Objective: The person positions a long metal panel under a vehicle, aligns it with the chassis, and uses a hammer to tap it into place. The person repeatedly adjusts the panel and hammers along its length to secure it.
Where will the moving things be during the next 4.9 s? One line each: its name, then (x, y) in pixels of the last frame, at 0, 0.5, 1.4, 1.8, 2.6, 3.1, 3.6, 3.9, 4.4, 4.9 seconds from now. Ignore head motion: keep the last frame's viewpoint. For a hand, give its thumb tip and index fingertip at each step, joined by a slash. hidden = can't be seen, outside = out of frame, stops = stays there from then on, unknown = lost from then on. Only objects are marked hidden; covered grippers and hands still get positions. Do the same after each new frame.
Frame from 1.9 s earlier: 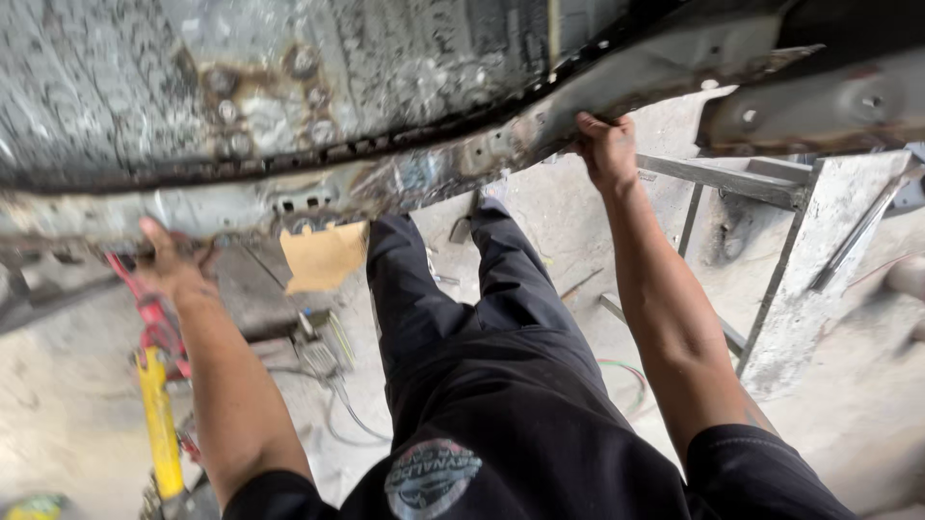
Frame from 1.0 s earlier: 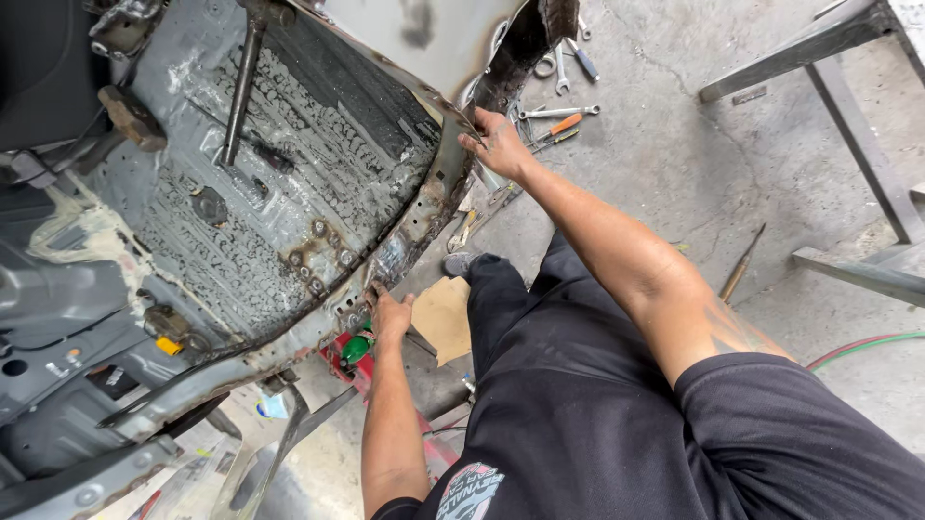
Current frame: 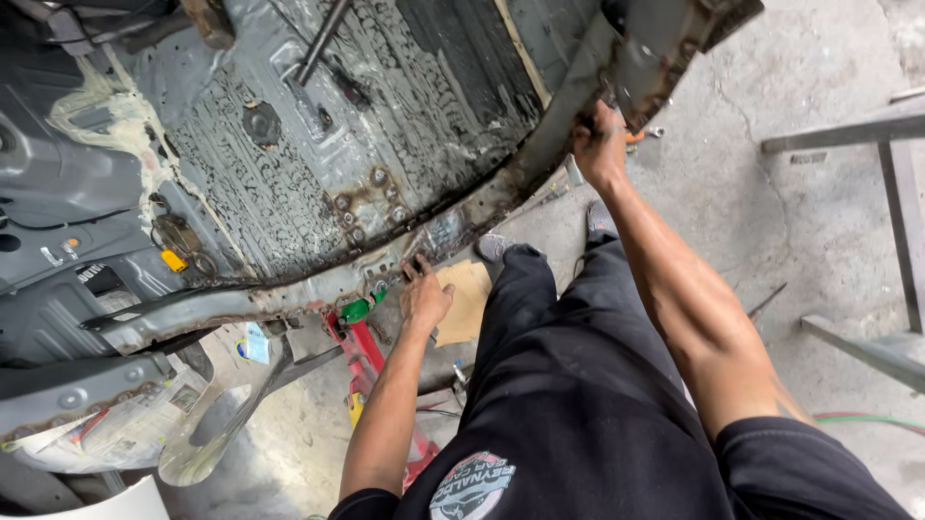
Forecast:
long gray metal panel: (438, 235) (438, 233) (512, 181) (500, 180) (440, 231) (501, 206) (421, 250) (425, 253) (509, 217) (484, 241)
left hand: (452, 286)/(413, 253) (449, 277)/(420, 252) outside (612, 2)/outside (590, 31)/(599, 21) (601, 19)/(613, 21) (592, 18)/(616, 34) (581, 17)/(601, 5) (566, 27)/(577, 8) (560, 34)/(570, 39)
right hand: (585, 101)/(582, 100) (591, 125)/(580, 111) (575, 126)/(576, 118) (567, 118)/(570, 111) (564, 140)/(569, 138) (582, 151)/(578, 138) (582, 164)/(573, 133) (576, 159)/(572, 138) (572, 173)/(569, 146) (557, 183)/(563, 161)

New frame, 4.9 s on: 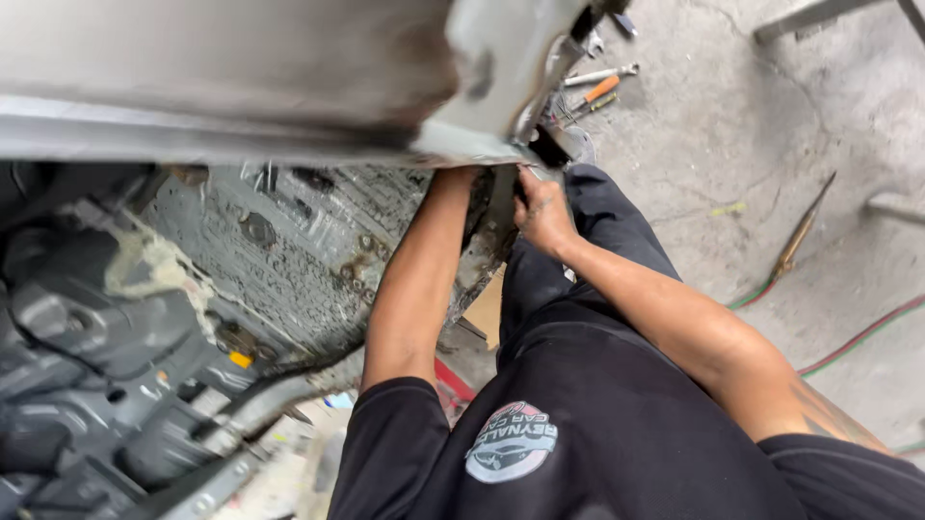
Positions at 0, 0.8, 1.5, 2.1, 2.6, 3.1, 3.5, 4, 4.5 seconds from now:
long gray metal panel: (468, 279) (436, 308) (443, 303) (442, 289) (440, 289) (440, 287) (431, 284) (437, 286) (439, 283)
left hand: (461, 63)/(477, 55) (487, 145)/(488, 137) (506, 150)/(493, 132) (514, 141)/(510, 122) (520, 142)/(532, 144) (521, 138)/(536, 138) (500, 114)/(515, 108) (505, 119)/(513, 118) (494, 95)/(508, 74)
right hand: (519, 196)/(517, 174) (551, 184)/(558, 196) (563, 195)/(571, 201) (559, 192)/(566, 198) (555, 193)/(561, 202) (554, 182)/(556, 194) (554, 189)/(552, 195) (568, 187)/(571, 199) (604, 204)/(607, 199)

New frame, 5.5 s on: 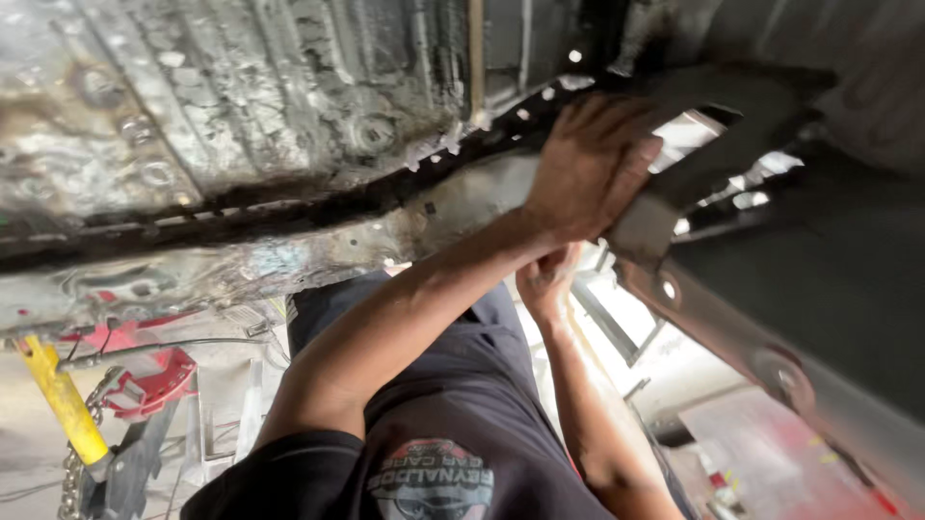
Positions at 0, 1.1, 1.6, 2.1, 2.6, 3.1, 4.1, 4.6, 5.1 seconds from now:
long gray metal panel: (282, 259) (284, 260) (299, 261) (281, 261) (272, 245) (291, 237) (293, 240) stops
ball-peen hammer with steel handle: hidden hidden hidden hidden outside (201, 31) (695, 423) (692, 416) (534, 304)
left hand: (655, 149)/(666, 116) (564, 139)/(568, 104) unknown
right hand: (528, 242)/(544, 225) (528, 228)/(535, 224) (521, 209)/(519, 218) (533, 216)/(525, 229) outside unknown

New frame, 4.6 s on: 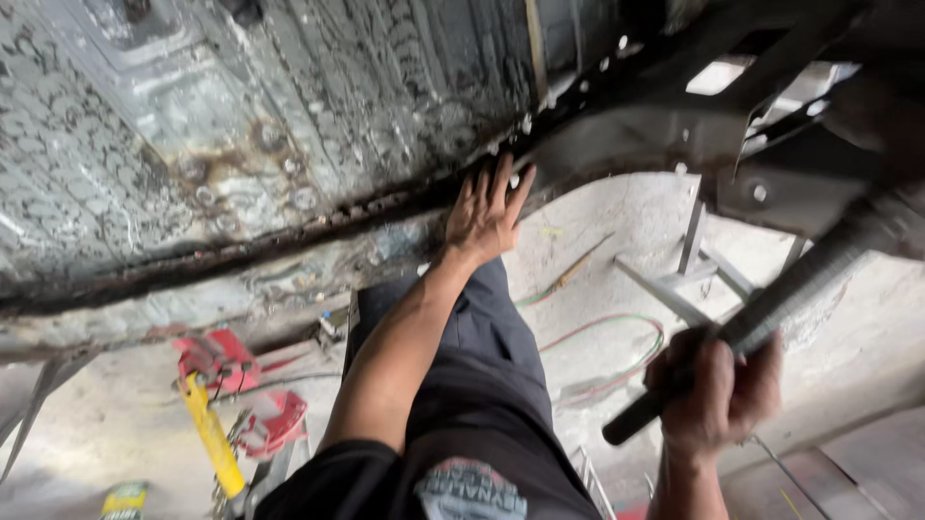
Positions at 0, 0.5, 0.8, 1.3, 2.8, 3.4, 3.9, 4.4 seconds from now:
long gray metal panel: (393, 246) (397, 243) (396, 243) (395, 243) (398, 252) (401, 252) (397, 257) (355, 273)
ball-peen hammer with steel handle: (795, 282) (615, 224) (627, 196) (757, 275) (660, 213) (648, 249) (637, 255) (534, 340)
left hand: (511, 214)/(531, 163) (509, 217)/(527, 166) (513, 211)/(529, 166) (512, 212)/(530, 168) (513, 221)/(526, 179) (510, 233)/(522, 185) (513, 229)/(523, 180) (508, 226)/(511, 170)
right hand: (708, 333)/(717, 315) (598, 292)/(635, 233) (608, 290)/(646, 237) (694, 339)/(708, 295) (617, 261)/(636, 232) (609, 295)/(623, 269) (597, 290)/(612, 263) (527, 392)/(540, 360)

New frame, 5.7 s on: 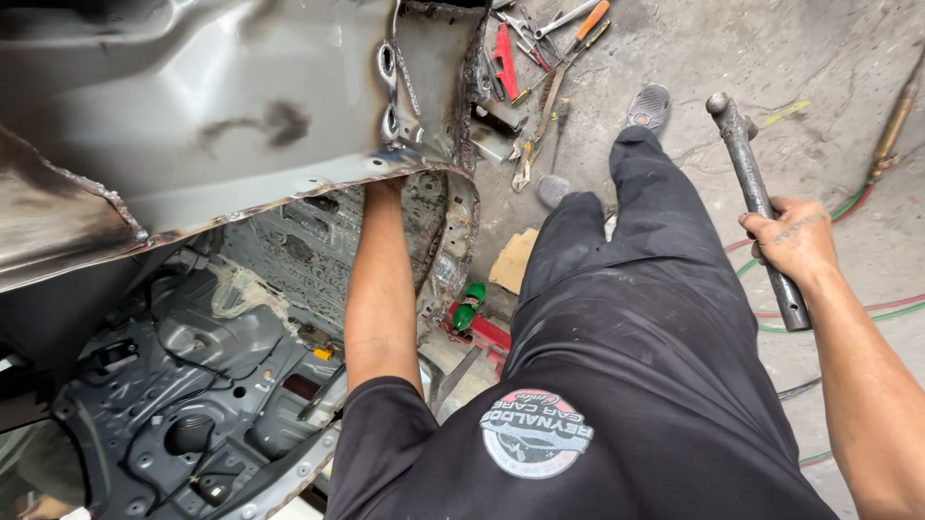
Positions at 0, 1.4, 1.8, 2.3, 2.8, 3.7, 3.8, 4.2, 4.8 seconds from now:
long gray metal panel: (447, 270) (438, 274) (418, 301) (426, 285) (426, 285) (451, 262) (459, 250) (468, 241) (443, 253)
ball-peen hammer with steel handle: (753, 195) (725, 263) (675, 254) (497, 244) (458, 274) (413, 201) (410, 178) (448, 151) (409, 222)
left hand: (371, 93)/(388, 90) (382, 31)/(405, 34) (442, 180)/(454, 184) (479, 234)/(498, 230) (409, 253)/(424, 253) (383, 157)/(408, 158) (375, 123)/(409, 128) (413, 79)/(452, 94) (409, 194)/(415, 196)
right hand: (750, 222)/(761, 225) (713, 278)/(720, 281) (682, 284)/(689, 250) (552, 265)/(526, 232) (506, 177)/(505, 152) (521, 172)/(529, 174) (528, 173)/(535, 175) (539, 174)/(543, 174) (525, 169)/(532, 175)

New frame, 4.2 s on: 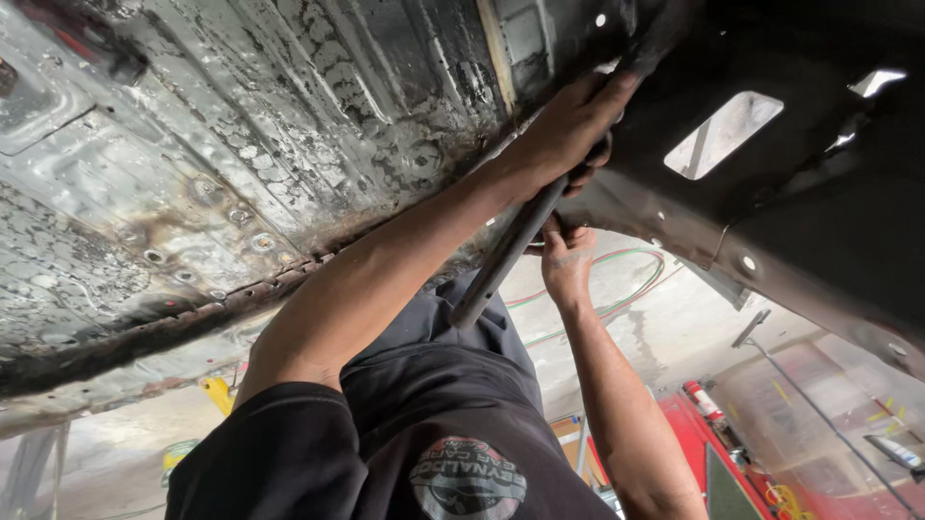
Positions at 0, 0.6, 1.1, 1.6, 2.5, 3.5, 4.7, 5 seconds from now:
long gray metal panel: (455, 260) (425, 269) (399, 284) (378, 277) (383, 263) (373, 259) (355, 311) (330, 330)
ball-peen hammer with steel handle: (564, 173) (415, 216) (359, 264) (498, 270) (515, 256) (526, 226) (514, 259) (503, 266)
left hand: (629, 78)/(611, 116) (457, 183)/(439, 180) (354, 222)/(339, 216) (326, 245)/(298, 229) (327, 215)/(302, 190) (342, 203)/(309, 182) (319, 289)/(292, 259) (306, 329)/(292, 301)
right hand: (547, 214)/(544, 213) (545, 205)/(537, 210) (518, 251)/(514, 259) (508, 332)/(522, 330) (532, 304)/(541, 294) (545, 278)/(554, 266) (522, 288)/(538, 300) (508, 292)/(530, 301)

